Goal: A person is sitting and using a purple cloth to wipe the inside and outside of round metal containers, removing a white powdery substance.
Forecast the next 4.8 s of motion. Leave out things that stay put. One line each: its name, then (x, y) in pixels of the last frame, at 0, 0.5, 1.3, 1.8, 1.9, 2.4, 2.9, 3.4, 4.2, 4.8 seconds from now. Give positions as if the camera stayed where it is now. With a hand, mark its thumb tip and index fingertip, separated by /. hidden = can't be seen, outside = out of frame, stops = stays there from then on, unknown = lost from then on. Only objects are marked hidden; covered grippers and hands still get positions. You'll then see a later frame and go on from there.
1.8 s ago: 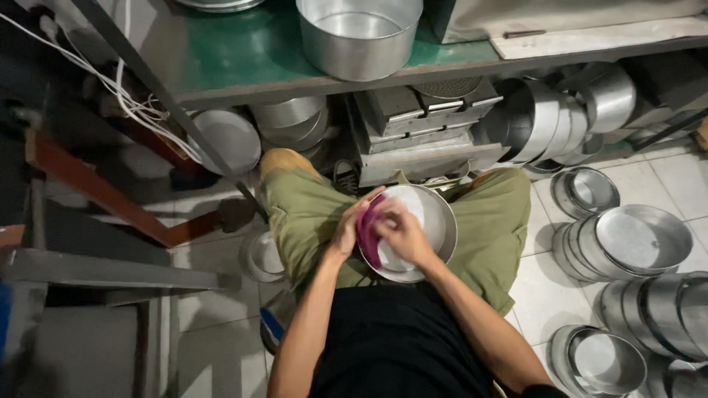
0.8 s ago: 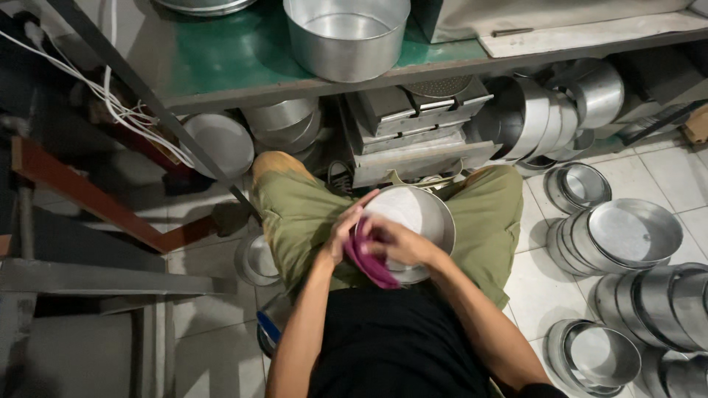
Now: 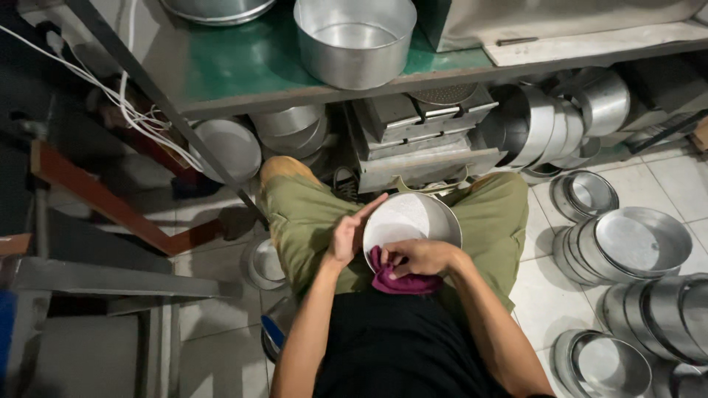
purple cloth: (400, 279) (377, 262) (368, 256) (374, 223) (370, 226) (366, 258) (393, 279) (368, 262) (386, 279) (370, 264)
left hand: (364, 228)/(391, 200) (367, 206)/(369, 206) (366, 220)/(379, 198) (367, 220)/(382, 198) (366, 218)/(381, 197) (364, 221)/(380, 198) (364, 224)/(380, 202) (365, 222)/(380, 200) (363, 222)/(379, 200) (353, 209)/(373, 202)
right hand: (391, 288)/(387, 274) (370, 260)/(370, 246) (365, 260)/(358, 243) (396, 208)/(391, 199) (379, 224)/(381, 205) (355, 253)/(355, 242) (374, 281)/(368, 271) (358, 263)/(355, 251) (369, 280)/(368, 270) (369, 270)/(359, 257)

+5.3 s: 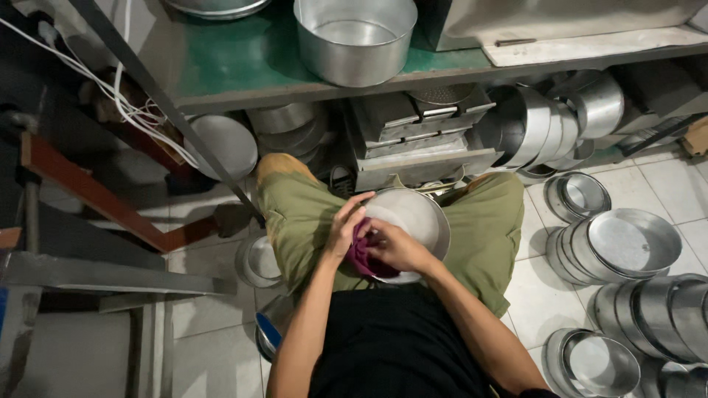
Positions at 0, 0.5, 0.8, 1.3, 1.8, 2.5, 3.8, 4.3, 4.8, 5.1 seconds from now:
purple cloth: (366, 252) (376, 264) (366, 251) (382, 270) (365, 233) (365, 251) (456, 199) (456, 19) (440, 52) (427, 158)
round metal pan: (402, 235) (401, 235) (402, 236) (399, 236) (402, 235) (402, 236) (385, 148) outside outside outside
left hand: (365, 213)/(373, 196) (364, 213)/(374, 198) (367, 211)/(376, 195) (368, 212)/(377, 198) (369, 211)/(379, 197) (365, 211)/(376, 196) (328, 118)/(339, 112) outside (341, 12)/outside (355, 27)/(337, 17)
right hand: (364, 258)/(359, 237) (370, 269)/(362, 257) (366, 253)/(357, 240) (377, 271)/(366, 262) (370, 233)/(365, 217) (362, 262)/(356, 241) (448, 185)/(439, 175) outside (422, 36)/(427, 20) (425, 131)/(427, 146)

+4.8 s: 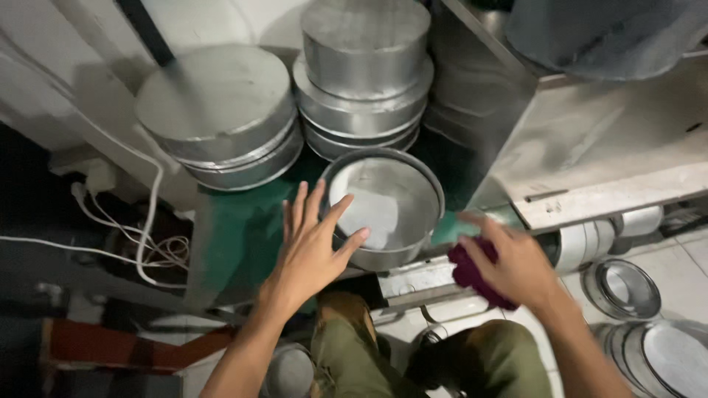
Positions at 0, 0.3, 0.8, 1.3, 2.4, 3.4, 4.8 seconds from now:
purple cloth: (476, 271) (466, 365) (433, 339) (304, 341) outside (348, 389) (470, 375)
small round metal pan: (290, 370) (290, 370) (290, 370) (290, 370) (291, 372) (294, 387) (436, 395)
left hand: (369, 242)/(351, 205) (384, 254)/(363, 227) (271, 396)/(271, 382) outside outside outside outside/(419, 390)
right hand: (453, 249)/(457, 231) (461, 332)/(465, 344) (435, 299)/(411, 323) (316, 302)/(292, 307) (314, 363)/(297, 373) (362, 358)/(342, 356) outside/(415, 385)

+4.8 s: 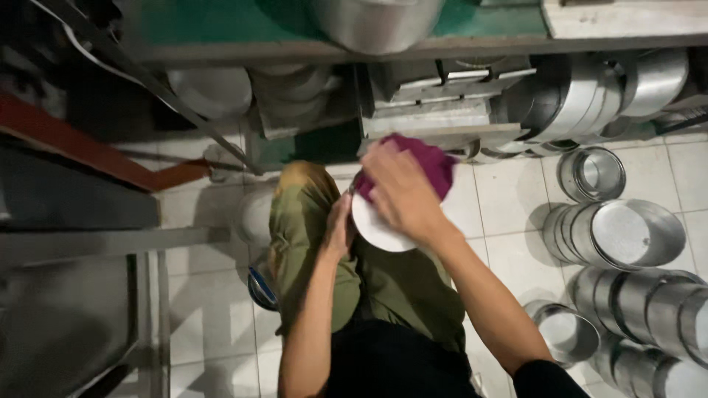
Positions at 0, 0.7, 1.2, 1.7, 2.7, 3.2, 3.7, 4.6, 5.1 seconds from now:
purple cloth: (418, 164) (410, 167) (409, 209) (411, 186) (417, 202) (410, 177) (406, 213) (613, 157) (424, 66)
small round metal pan: (387, 214) (389, 206) (395, 199) (390, 201) (381, 201) (379, 207) (346, 215) (444, 164) (371, 131)
left hand: (352, 198)/(370, 193) (355, 203)/(370, 187) (362, 205)/(369, 186) (357, 202)/(371, 184) (354, 216)/(366, 195) (380, 221)/(372, 194) (322, 213)/(328, 189) (426, 96)/(454, 110) (339, 63)/(348, 84)
right hand: (372, 198)/(364, 168) (364, 193)/(369, 155) (359, 245)/(359, 207) (407, 203)/(418, 165) (381, 236)/(390, 193) (412, 184)/(421, 149) (407, 213)/(418, 178) (624, 153)/(625, 106) (364, 120)/(361, 57)

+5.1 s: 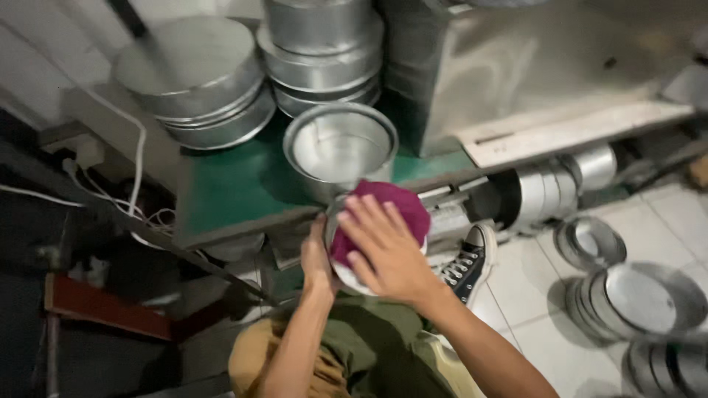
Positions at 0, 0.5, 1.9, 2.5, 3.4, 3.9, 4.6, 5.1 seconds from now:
purple cloth: (387, 218) (351, 234) (368, 256) (384, 270) (381, 239) (388, 280) (385, 273) (400, 258)
small round metal pan: (371, 243) (384, 247) (385, 261) (388, 262) stops
left hand: (332, 214)/(342, 223) (334, 229)/(345, 236) (357, 236)/(356, 246) (361, 229)/(368, 245) (355, 230)/(370, 240) (355, 232)/(365, 235) (360, 235)/(367, 231) (370, 235)/(376, 245)
right hand: (352, 257)/(343, 219) (317, 273)/(301, 247) (337, 293)/(323, 267) (354, 303)/(345, 274) (359, 259)/(352, 233) (360, 309)/(355, 278) (350, 305)/(343, 275) (392, 278)/(395, 246)

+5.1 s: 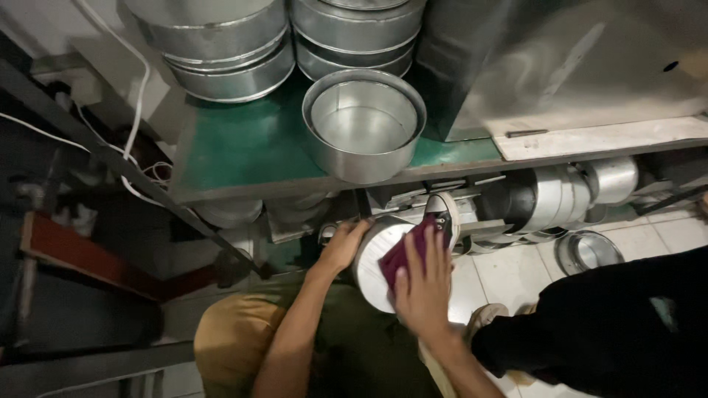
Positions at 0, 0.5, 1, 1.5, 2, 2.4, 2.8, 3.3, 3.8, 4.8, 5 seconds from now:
purple cloth: (409, 254) (396, 232) (391, 264) (414, 264) (407, 249) (416, 249) (399, 252) (433, 252) (393, 251) (432, 241) (416, 243)
small round metal pan: (395, 263) (391, 266) (395, 255) (388, 244) (386, 254) (401, 264) (398, 271) (400, 258) (390, 266) (400, 255) (392, 260)
left hand: (378, 227)/(382, 240) (369, 226)/(366, 236) (366, 223)/(370, 248) (347, 219)/(363, 241) (369, 236)/(375, 255) (382, 268)/(374, 274) (393, 259)/(379, 269) (369, 245)/(370, 263) (378, 249)/(376, 269) (377, 241)/(369, 264) (376, 242)/(372, 263)
right hand: (399, 275)/(404, 241) (379, 252)/(378, 217) (355, 296)/(354, 262) (434, 259)/(437, 230) (415, 246)/(399, 220) (411, 236)/(406, 204) (402, 260)/(392, 223) (436, 234)/(419, 209) (396, 254)/(384, 226) (434, 242)/(411, 210) (427, 250)/(403, 218)

